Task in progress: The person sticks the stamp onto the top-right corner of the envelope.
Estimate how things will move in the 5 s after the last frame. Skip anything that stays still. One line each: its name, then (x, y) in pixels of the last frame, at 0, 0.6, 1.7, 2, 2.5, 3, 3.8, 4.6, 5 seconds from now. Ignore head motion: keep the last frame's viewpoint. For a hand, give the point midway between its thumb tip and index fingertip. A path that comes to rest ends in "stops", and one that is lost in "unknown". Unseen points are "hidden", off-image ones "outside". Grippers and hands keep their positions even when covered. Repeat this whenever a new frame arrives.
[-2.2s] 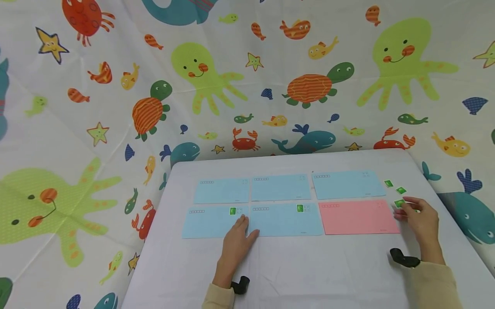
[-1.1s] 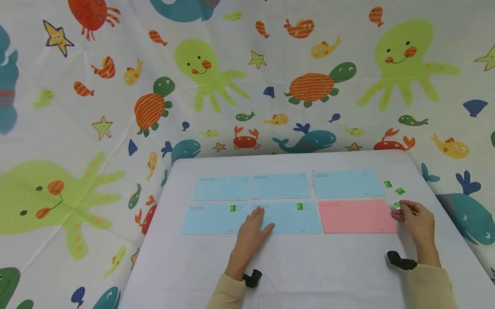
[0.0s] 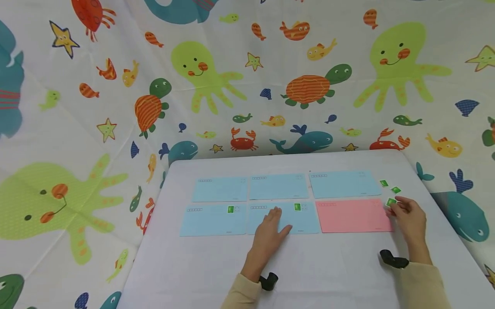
green postage stamp: (391, 203) (385, 200) (381, 201) (381, 202) (380, 201) (380, 201) (373, 202) stops
left hand: (282, 219) (293, 221) (318, 222) (321, 222) (323, 223) stops
right hand: (394, 201) (388, 200) (383, 201) (383, 201) (383, 202) (381, 202) (376, 203) (372, 204) (371, 204)

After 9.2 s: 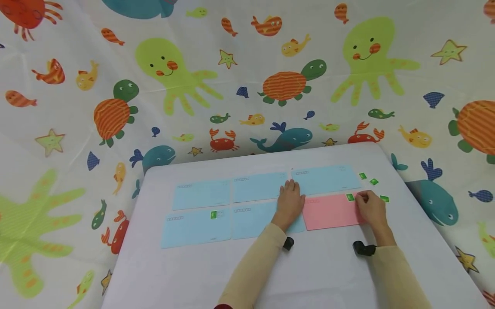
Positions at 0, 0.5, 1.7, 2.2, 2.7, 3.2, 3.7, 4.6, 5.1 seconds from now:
right hand: (357, 196) (356, 197) (354, 197) (361, 194) (377, 191) (391, 191) (394, 195) (385, 201) (387, 201)

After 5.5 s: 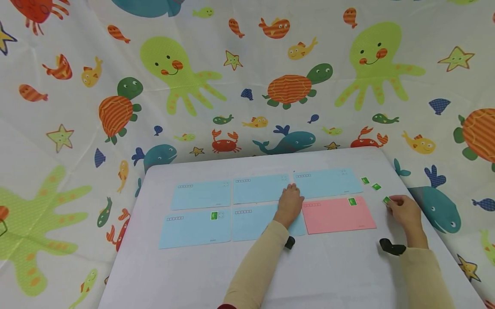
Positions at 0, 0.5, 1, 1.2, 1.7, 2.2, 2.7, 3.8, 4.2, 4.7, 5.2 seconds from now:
green postage stamp: (387, 201) (384, 196) (381, 194) (380, 192) (377, 189) (370, 184) (363, 180) (355, 175) (353, 175) (348, 173) (345, 173)
right hand: (390, 201) (387, 196) (384, 193) (383, 192) (379, 189) (373, 185) (365, 180) (358, 175) (355, 175) (350, 173) (347, 173)

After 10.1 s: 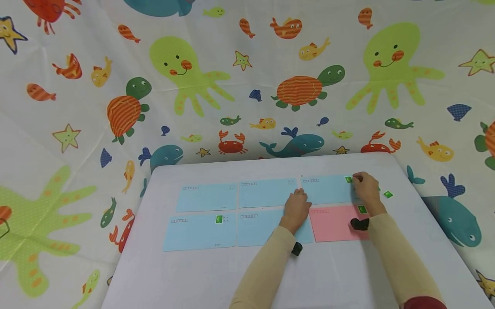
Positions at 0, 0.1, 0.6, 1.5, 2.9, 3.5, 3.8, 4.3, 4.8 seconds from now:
right hand: (352, 177) (353, 177) (360, 173) (377, 170) (394, 184) (393, 192) (392, 193) stops

